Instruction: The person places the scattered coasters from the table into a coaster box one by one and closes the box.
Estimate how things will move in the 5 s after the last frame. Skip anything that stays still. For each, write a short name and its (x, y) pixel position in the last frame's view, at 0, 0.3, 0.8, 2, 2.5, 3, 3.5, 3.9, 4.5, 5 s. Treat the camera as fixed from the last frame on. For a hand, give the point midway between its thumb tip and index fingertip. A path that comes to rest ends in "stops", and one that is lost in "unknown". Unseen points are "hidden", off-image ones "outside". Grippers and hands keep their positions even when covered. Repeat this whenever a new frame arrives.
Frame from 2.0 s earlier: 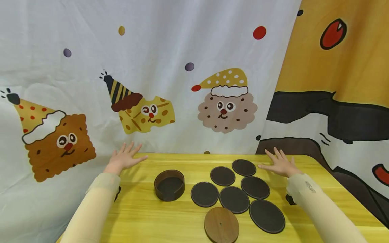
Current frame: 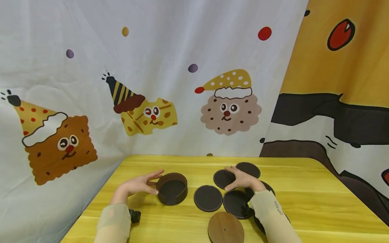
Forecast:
round black coaster: (224, 179) (224, 179) (223, 179) (226, 171) (226, 166) (222, 163) (210, 165) (202, 165) (190, 167) (180, 175)
right hand: (226, 179) (226, 180) (225, 181) (227, 174) (227, 168) (223, 166) (211, 168) (203, 168) (191, 170) (181, 178)

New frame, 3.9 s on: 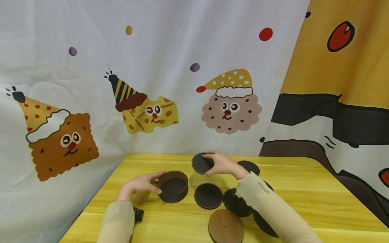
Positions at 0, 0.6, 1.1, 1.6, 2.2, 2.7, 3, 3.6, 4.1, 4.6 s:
round black coaster: (203, 163) (191, 166) (181, 173) (174, 179) (172, 182) (170, 183) (172, 188) stops
right hand: (204, 166) (192, 168) (182, 176) (175, 182) (172, 185) (171, 186) (172, 185) (199, 162) (229, 153) (242, 162)

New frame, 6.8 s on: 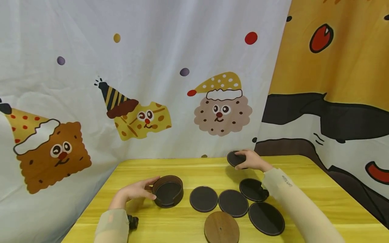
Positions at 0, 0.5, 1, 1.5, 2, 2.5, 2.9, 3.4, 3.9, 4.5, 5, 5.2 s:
round black coaster: (237, 159) (233, 156) (221, 162) (207, 167) (193, 170) (179, 176) (172, 178) (167, 184) (165, 187) stops
right hand: (236, 161) (232, 159) (221, 164) (206, 170) (193, 174) (179, 180) (172, 182) (167, 188) (164, 192) stops

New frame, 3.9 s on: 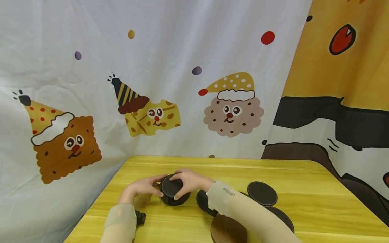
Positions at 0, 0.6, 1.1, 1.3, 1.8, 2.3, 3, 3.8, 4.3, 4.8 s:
round black coaster: (262, 193) (262, 193) (262, 193) (262, 193) (262, 193) (262, 193) (262, 193) (263, 191) (264, 188) (263, 179)
right hand: (172, 190) (171, 190) (171, 189) (171, 190) (178, 185) (213, 174) (256, 188) (258, 194) (259, 191) (257, 179)

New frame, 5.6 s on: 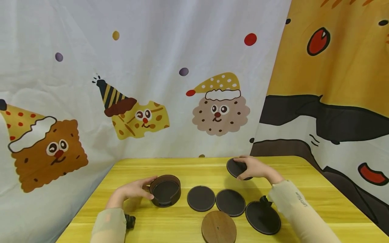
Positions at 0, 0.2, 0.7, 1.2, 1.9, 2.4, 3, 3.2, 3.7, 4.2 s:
round black coaster: (238, 169) (234, 169) (220, 170) (203, 172) (186, 174) (176, 178) (167, 182) (165, 184) (162, 186) (161, 187)
right hand: (237, 169) (233, 169) (219, 171) (202, 174) (184, 177) (174, 180) (166, 186) (164, 187) (161, 189) (160, 191)

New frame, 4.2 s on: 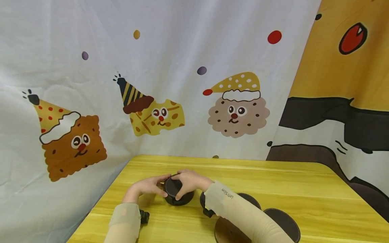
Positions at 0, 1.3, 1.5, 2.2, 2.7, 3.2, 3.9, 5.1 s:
round black coaster: (283, 223) (283, 223) (283, 223) (283, 223) (303, 232) (300, 228) (302, 219) (262, 206)
right hand: (174, 190) (235, 187) (247, 193) (273, 223) (276, 229) (276, 229) (276, 217) (244, 206)

